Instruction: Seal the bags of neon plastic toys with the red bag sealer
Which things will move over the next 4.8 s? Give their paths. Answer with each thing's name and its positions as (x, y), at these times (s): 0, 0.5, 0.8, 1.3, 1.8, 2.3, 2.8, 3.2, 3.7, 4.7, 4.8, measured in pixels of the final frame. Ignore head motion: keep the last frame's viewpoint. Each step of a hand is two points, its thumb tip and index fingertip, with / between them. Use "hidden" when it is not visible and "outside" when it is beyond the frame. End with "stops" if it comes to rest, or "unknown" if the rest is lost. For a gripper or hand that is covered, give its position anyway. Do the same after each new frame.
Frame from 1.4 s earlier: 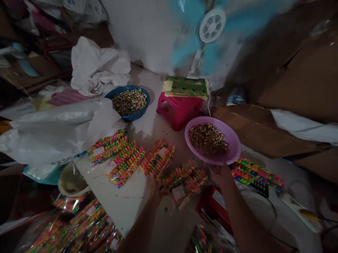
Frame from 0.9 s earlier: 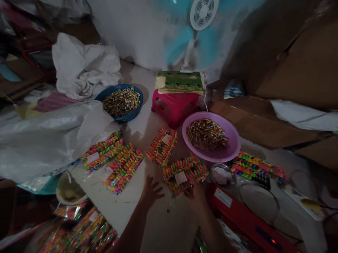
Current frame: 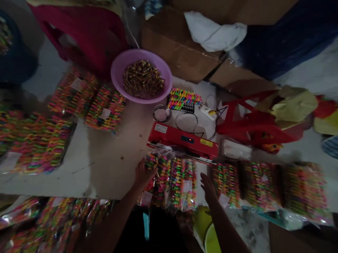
clear bag of neon toys: (156, 181) (185, 210) (198, 212) (230, 239) (233, 235) (208, 212) (190, 182) (191, 177) (187, 176) (185, 178) (184, 178)
clear bag of neon toys: (183, 184) (201, 192) (216, 189) stops
left hand: (156, 167)/(145, 157) (164, 171)/(159, 172) (184, 168)/(178, 160) (181, 226)/(182, 212) (193, 189)/(187, 188) (173, 169)/(167, 163) (164, 148)/(166, 147) (169, 144)/(166, 144) (169, 144)/(168, 145) (169, 140)/(169, 140) unknown
right hand: (202, 174)/(200, 173) (212, 180)/(212, 177) (200, 172)/(196, 164) (222, 221)/(219, 225) (228, 214)/(222, 217) (209, 182)/(202, 180) (202, 155)/(200, 161) (207, 155)/(205, 157) (202, 150)/(201, 153) stops

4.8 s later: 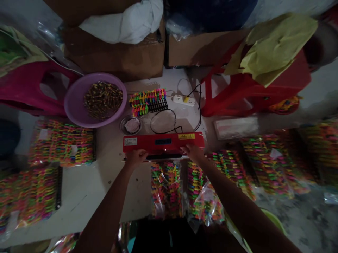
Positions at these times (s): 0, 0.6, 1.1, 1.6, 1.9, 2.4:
right hand: (182, 148)/(183, 151) (183, 153)/(183, 151) (181, 145)/(181, 146) (185, 144)/(185, 146) (183, 145)/(180, 144) (181, 146)/(181, 140)

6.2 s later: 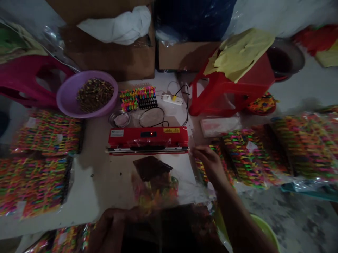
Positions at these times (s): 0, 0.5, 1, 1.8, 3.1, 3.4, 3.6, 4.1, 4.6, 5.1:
clear bag of neon toys: (158, 197) (150, 198) (141, 200) (147, 185) (147, 178) stops
right hand: (192, 152)/(191, 151) (174, 127)/(174, 127) (178, 167)/(164, 155) (168, 152)/(170, 152) unknown

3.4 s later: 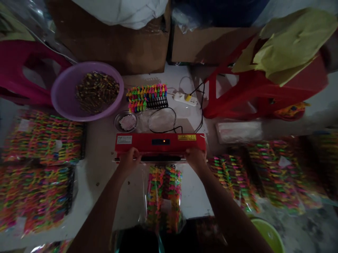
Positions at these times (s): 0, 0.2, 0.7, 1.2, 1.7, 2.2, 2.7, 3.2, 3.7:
left hand: (140, 155)/(139, 154) (140, 155)/(141, 155) (142, 153)/(142, 151) (141, 153)/(141, 159) (145, 153)/(146, 155) (134, 154)/(137, 153) (141, 152)/(140, 153) (143, 146)/(138, 145) (139, 146)/(136, 140)
right hand: (185, 153)/(185, 156) (184, 156)/(183, 157) (183, 151)/(183, 152) (179, 150)/(175, 150) (184, 149)/(186, 150) (182, 149)/(179, 150) (190, 150)/(185, 152) (182, 147)/(183, 138) (179, 150)/(179, 140)

